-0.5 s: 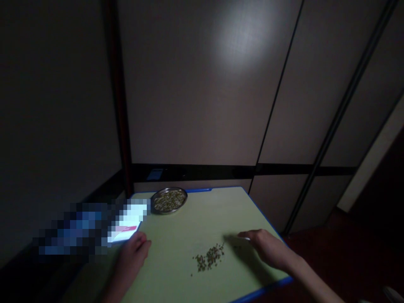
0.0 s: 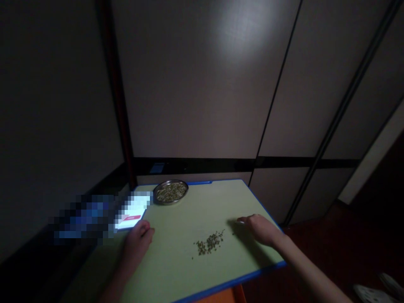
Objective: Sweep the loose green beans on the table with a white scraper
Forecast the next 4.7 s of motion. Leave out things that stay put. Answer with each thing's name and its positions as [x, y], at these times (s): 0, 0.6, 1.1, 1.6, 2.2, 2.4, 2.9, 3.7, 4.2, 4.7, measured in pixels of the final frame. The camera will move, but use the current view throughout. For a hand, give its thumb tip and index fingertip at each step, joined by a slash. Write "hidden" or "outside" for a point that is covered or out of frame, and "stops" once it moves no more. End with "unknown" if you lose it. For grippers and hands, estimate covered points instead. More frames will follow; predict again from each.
white scraper: [242, 222] [234, 242] [228, 246] [228, 247] [246, 236] [240, 239] [233, 250] [229, 256] [229, 262] [225, 261]
right hand: [251, 228]/[238, 224] [250, 249]/[235, 249] [243, 256]/[233, 257] [240, 252]/[230, 251] [245, 237]/[242, 233] [238, 241]/[235, 236] [227, 252]/[225, 246] [221, 263]/[220, 253] [218, 264]/[218, 256] [217, 261]/[219, 252]

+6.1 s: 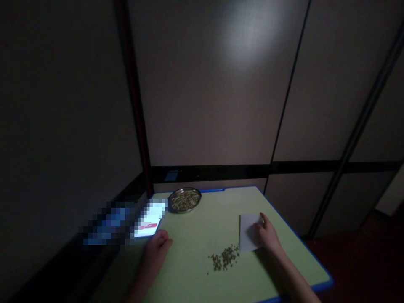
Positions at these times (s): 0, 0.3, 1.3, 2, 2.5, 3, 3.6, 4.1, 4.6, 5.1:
white scraper: [252, 232] [243, 231] [229, 222] [251, 226] [232, 227] [218, 229] [209, 230] [213, 226] [200, 232] [202, 228]
left hand: [170, 240]/[165, 243] [170, 241]/[165, 244] [170, 243]/[166, 244] [170, 242]/[166, 244] [170, 242]/[166, 243] [169, 243]/[165, 244] [170, 241]/[165, 244] [172, 233]/[167, 237] [195, 227]/[203, 237] [193, 227]/[193, 216]
right hand: [256, 224]/[259, 213] [247, 222]/[250, 210] [232, 212]/[232, 203] [257, 216]/[256, 207] [237, 217]/[237, 208] [221, 218]/[222, 208] [213, 218]/[213, 211] [219, 211]/[220, 215] [210, 231]/[214, 227] [219, 226]/[217, 229]

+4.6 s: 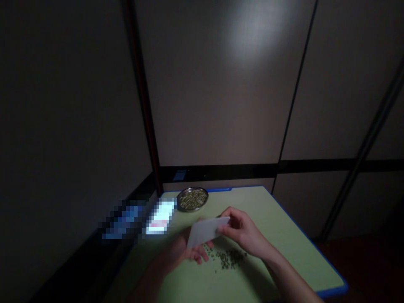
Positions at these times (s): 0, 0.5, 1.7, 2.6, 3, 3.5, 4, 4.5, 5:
white scraper: [208, 231] [210, 227] [206, 228] [192, 249] [189, 247] [188, 257] [206, 260] [215, 249] [222, 263]
loose green beans: [229, 258] [229, 258] [229, 258] [229, 258] [229, 258] [229, 258] [230, 259] [235, 259] [244, 254]
left hand: [203, 226]/[211, 236] [201, 226]/[201, 215] [212, 229]/[208, 221] [204, 242]/[198, 234] [195, 230]/[192, 228] [189, 234]/[189, 233] [206, 238]/[204, 237] [213, 228]/[213, 230] [229, 247]/[228, 250]
right hand: [218, 231]/[222, 226] [226, 226]/[224, 228] [277, 242]/[274, 237] [278, 242]/[274, 241] stops

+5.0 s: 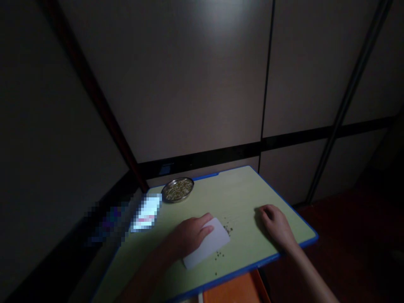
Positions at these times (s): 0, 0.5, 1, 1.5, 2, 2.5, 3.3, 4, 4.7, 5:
white scraper: [205, 242] [206, 245] [208, 246] [215, 256] [218, 258] [219, 261] [193, 228] [204, 235] [208, 236] [212, 236]
left hand: [211, 227]/[212, 229] [213, 230]/[214, 230] [215, 231]/[215, 230] [224, 239]/[225, 237] [227, 242]/[228, 239] [228, 248]/[227, 248] [194, 215]/[193, 214] [201, 218]/[202, 217] [204, 217]/[207, 216] [209, 217]/[211, 216]

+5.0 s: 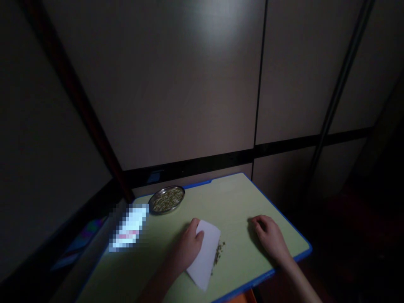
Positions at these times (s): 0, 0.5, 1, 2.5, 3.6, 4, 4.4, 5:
white scraper: [203, 253] [207, 248] [210, 257] [210, 259] [214, 275] [214, 277] [211, 271] [181, 252]
loose green beans: [218, 252] [221, 255] [224, 261] [222, 266] [220, 300] [210, 251] stops
left hand: [200, 232]/[202, 230] [205, 228]/[208, 225] [212, 236]/[215, 230] [214, 239]/[217, 232] [220, 257]/[224, 252] [221, 259]/[228, 251] [216, 253]/[223, 243] [180, 229]/[182, 228]

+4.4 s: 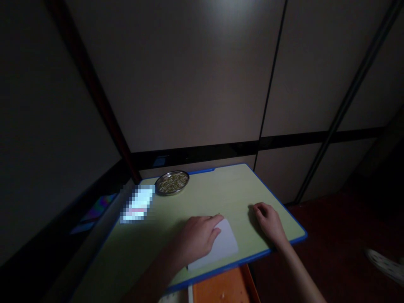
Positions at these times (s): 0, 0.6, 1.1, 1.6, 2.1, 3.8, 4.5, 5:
white scraper: [212, 245] [185, 228] [205, 227] [209, 228] [210, 225] [212, 231] [214, 231] [209, 233]
loose green beans: [215, 225] [215, 225] [220, 230] [223, 228] [225, 228] [228, 240] [228, 241] [229, 246]
left hand: [218, 230]/[224, 223] [184, 209]/[186, 208] [201, 215]/[204, 208] [208, 215]/[211, 208] [208, 211]/[210, 205] [212, 219]/[218, 207] [216, 220]/[225, 210] [210, 221]/[221, 209]

